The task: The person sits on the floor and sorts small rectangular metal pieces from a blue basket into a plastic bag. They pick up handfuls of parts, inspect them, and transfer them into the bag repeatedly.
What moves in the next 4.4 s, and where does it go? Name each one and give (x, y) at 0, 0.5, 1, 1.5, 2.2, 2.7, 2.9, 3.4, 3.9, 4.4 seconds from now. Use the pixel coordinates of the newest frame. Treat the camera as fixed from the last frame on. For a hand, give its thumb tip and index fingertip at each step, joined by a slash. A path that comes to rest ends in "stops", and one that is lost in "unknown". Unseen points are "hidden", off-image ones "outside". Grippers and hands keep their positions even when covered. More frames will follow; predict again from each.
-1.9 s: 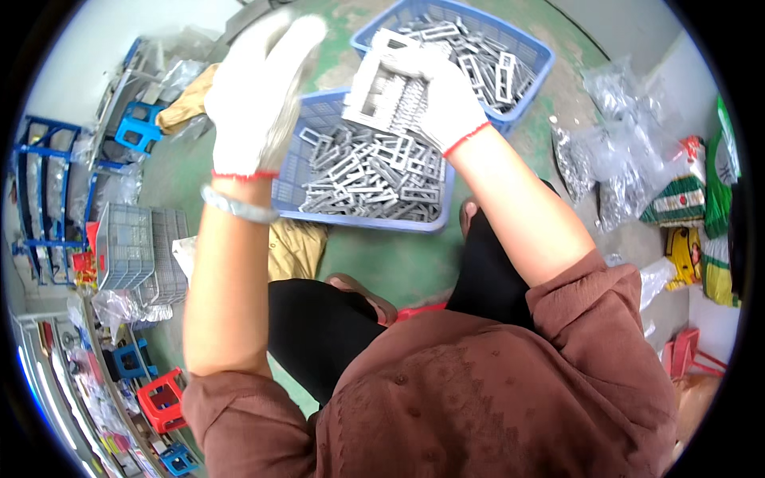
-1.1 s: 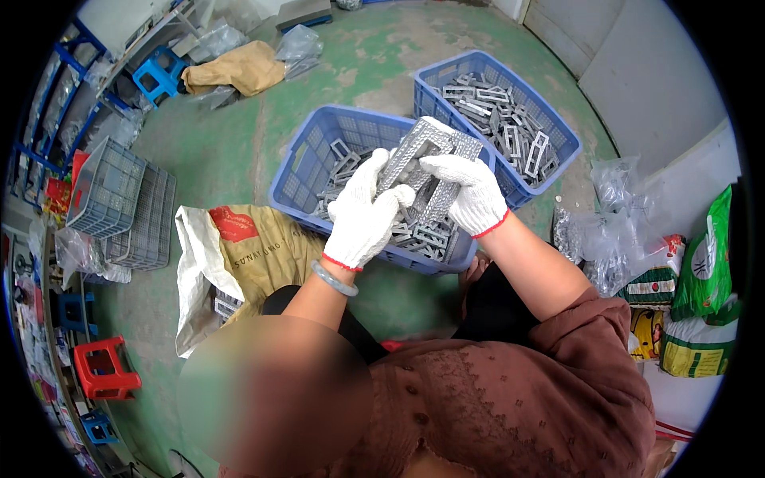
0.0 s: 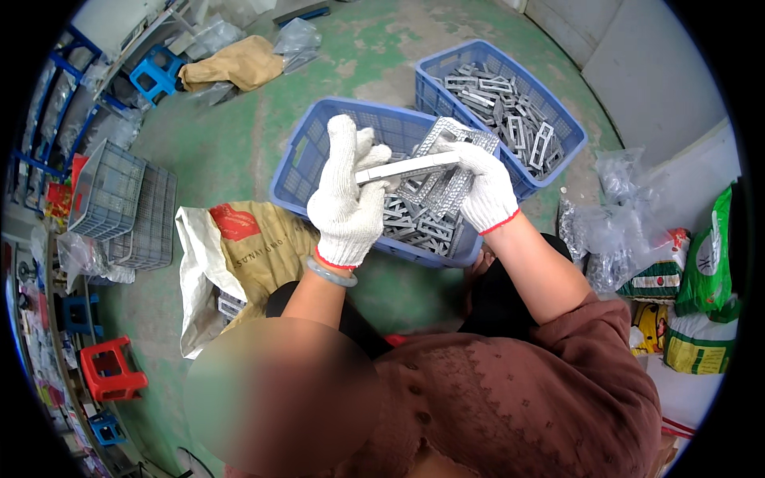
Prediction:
stack of rectangular metal frames: (447, 165) (449, 164) (448, 169) (446, 172) (454, 170) (450, 172) (456, 166) (434, 181) (462, 186) (455, 194)
rectangular metal frame: (406, 167) (403, 165) (411, 174) (353, 145) (383, 189) (227, 212) (179, 265) hidden hidden hidden
left hand: (366, 181)/(340, 122) (363, 175)/(351, 146) (371, 173)/(361, 149) (353, 155)/(378, 150) (365, 160)/(356, 130) (202, 197)/(191, 167) (151, 266)/(149, 243) (322, 251)/(310, 213) (414, 220)/(405, 207) (403, 221)/(396, 212)
right hand: (457, 146)/(439, 139) (459, 148)/(442, 138) (453, 149)/(436, 142) (449, 153)/(439, 134) (455, 152)/(441, 137) (468, 139)/(454, 139) (469, 147)/(454, 143) (438, 165)/(420, 153) (466, 174)/(442, 129) (456, 180)/(432, 138)

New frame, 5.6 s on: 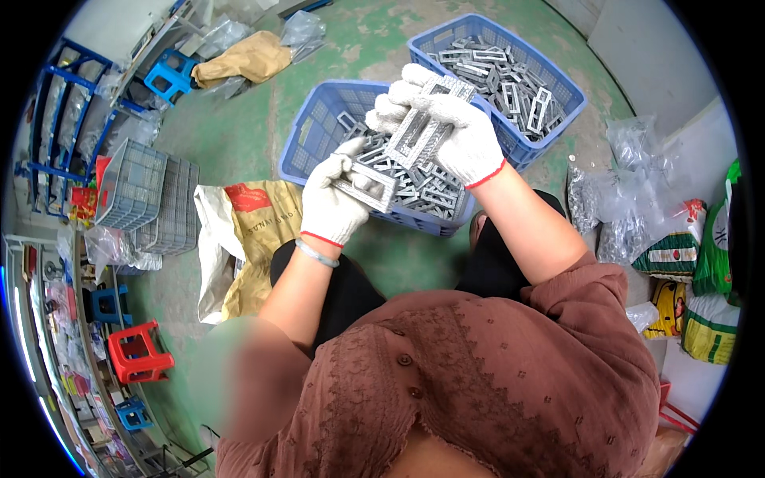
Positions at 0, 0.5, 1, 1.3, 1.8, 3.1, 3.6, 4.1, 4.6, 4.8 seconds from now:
stack of rectangular metal frames: (428, 123) (417, 122) (392, 138) (394, 143) (398, 134) (415, 126) (379, 144) (365, 145) (365, 153) (352, 164)
left hand: (342, 157)/(354, 148) (395, 157)/(399, 166) (360, 167)/(353, 146) (352, 174)/(343, 152) (344, 159)/(349, 156) (359, 150)/(395, 159) (380, 166)/(365, 147) (352, 171)/(332, 151) (347, 172)/(323, 154) (339, 176)/(316, 157)
right hand: (429, 103)/(426, 86) (409, 125)/(390, 70) (395, 148)/(380, 108) (398, 147)/(377, 117) (401, 124)/(388, 100) (461, 56)/(432, 82) (422, 100)/(378, 88) (430, 78)/(367, 111) (420, 93)/(372, 123) (396, 122)/(365, 131)

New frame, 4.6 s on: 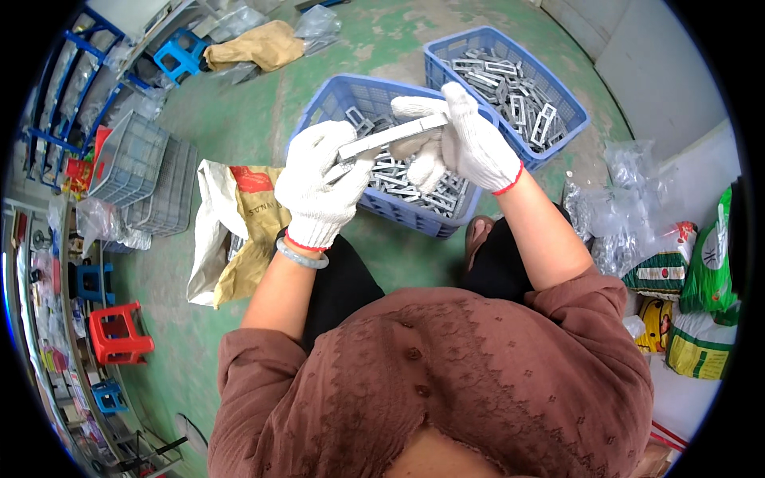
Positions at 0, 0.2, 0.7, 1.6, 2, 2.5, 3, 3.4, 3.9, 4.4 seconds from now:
stack of rectangular metal frames: (390, 137) (377, 145) (365, 141) (379, 147) (582, 143) (551, 272) hidden hidden hidden hidden
clear plastic bag of metal frames: hidden hidden hidden hidden (538, 261) (538, 261) (540, 257) (538, 252) (545, 254) (558, 262)
left hand: (369, 154)/(350, 132) (362, 156)/(344, 134) (358, 146)/(342, 122) (344, 110)/(362, 95) (571, 109)/(575, 98) (470, 128)/(466, 133) (455, 132)/(451, 137) (497, 151)/(489, 146) (414, 150)/(412, 154) (424, 153)/(421, 156)
right hand: (450, 87)/(397, 111) (426, 110)/(392, 116) (387, 175)/(366, 107) (367, 189)/(367, 122) (584, 182)/(581, 169) (551, 289)/(548, 287) (540, 260)/(547, 260) (528, 261)/(554, 238) (554, 265)/(550, 259) (552, 285)/(554, 295)

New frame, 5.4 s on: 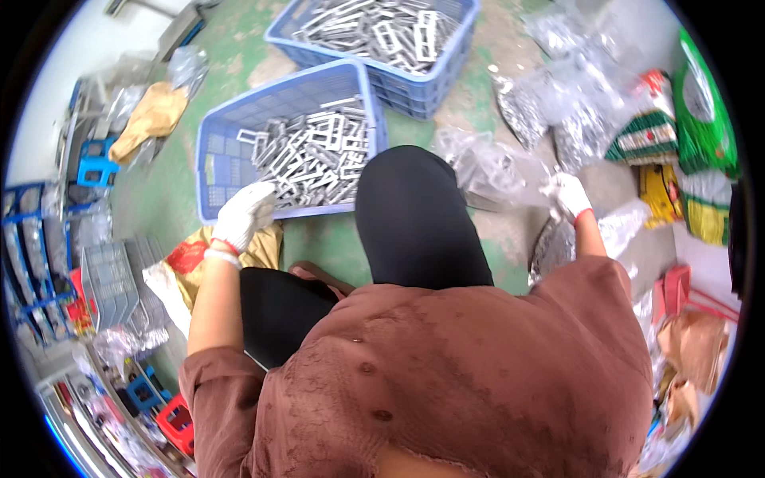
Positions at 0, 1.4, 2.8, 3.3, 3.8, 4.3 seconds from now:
left hand: (265, 186)/(272, 186) (187, 183)/(202, 167) (197, 180)/(207, 167) (211, 182)/(214, 165) stops
right hand: (543, 185)/(543, 185) (339, 196)/(322, 194) (340, 192)/(338, 175) (353, 179)/(351, 176) (346, 193)/(346, 179) (346, 194)/(350, 180)

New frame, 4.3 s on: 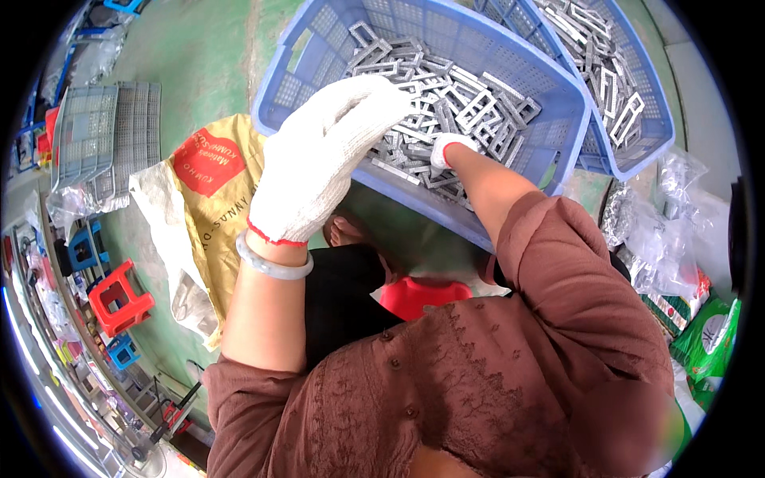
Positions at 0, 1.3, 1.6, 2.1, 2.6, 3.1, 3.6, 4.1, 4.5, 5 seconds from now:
handful of rectangular metal frames: hidden hidden hidden hidden (384, 126) (418, 56) (575, 175) (518, 176) (516, 169) (514, 202)
rectangular metal frame: hidden hidden hidden hidden hidden hidden (468, 179) (472, 150) (475, 144) (468, 157)
left hand: (374, 119)/(390, 95) (349, 79)/(361, 63) (350, 80)/(359, 66) (349, 80)/(357, 65) (343, 79)/(352, 67) (352, 68)/(364, 47) (431, 172)/(444, 128) (429, 155)/(431, 114) (433, 153)/(438, 118) (423, 149)/(434, 119)
right hand: (436, 175)/(444, 159) (367, 149)/(385, 154) (365, 157)/(390, 147) (367, 151)/(376, 115) (376, 142)/(373, 123) (454, 89)/(411, 40) (618, 158)/(590, 123) (561, 148)/(533, 121) (552, 141)/(529, 114) (552, 163)/(524, 134)

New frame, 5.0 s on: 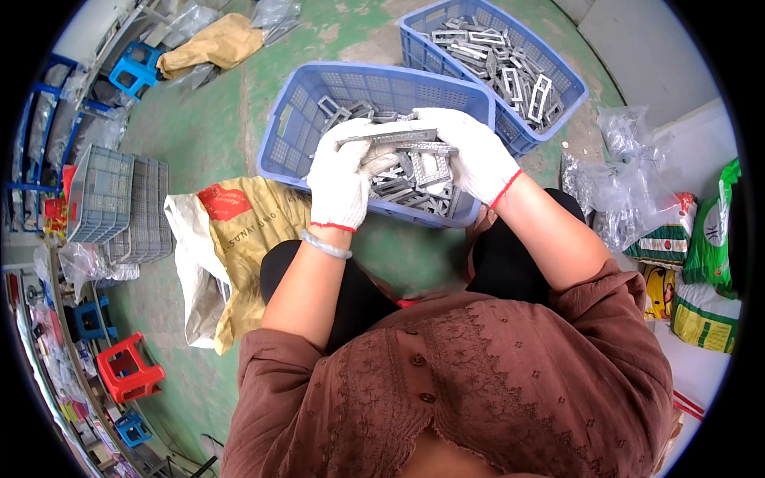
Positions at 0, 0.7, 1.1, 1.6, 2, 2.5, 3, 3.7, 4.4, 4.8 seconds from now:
handful of rectangular metal frames: (428, 155) (423, 123) (439, 160) (440, 155) (444, 164) (444, 130) (448, 131) (430, 137) (409, 145) (407, 149)
rectangular metal frame: (387, 135) (340, 154) (375, 204) (388, 210) (379, 205) (379, 209) (371, 194) (260, 230) (181, 296) (328, 225)
rectangular metal frame: hidden (416, 118) (422, 159) (406, 144) (403, 142) (405, 140) (405, 140) (311, 147) hidden hidden
left hand: (359, 135)/(364, 122) (329, 138)/(326, 110) (378, 130)/(398, 138) (374, 135)/(402, 134) (362, 129)/(385, 132) (362, 124)/(391, 144) (347, 118)/(382, 130) (268, 175)/(265, 167) (171, 249)/(170, 269) (332, 125)/(338, 177)
right hand: (437, 119)/(418, 113) (437, 111)/(419, 88) (435, 119)/(411, 106) (439, 120)/(404, 119) (444, 152)/(414, 104) (440, 144)/(422, 124) (444, 136)/(432, 123) (423, 150)/(405, 117) (417, 157)/(400, 89) (428, 175)/(405, 91)

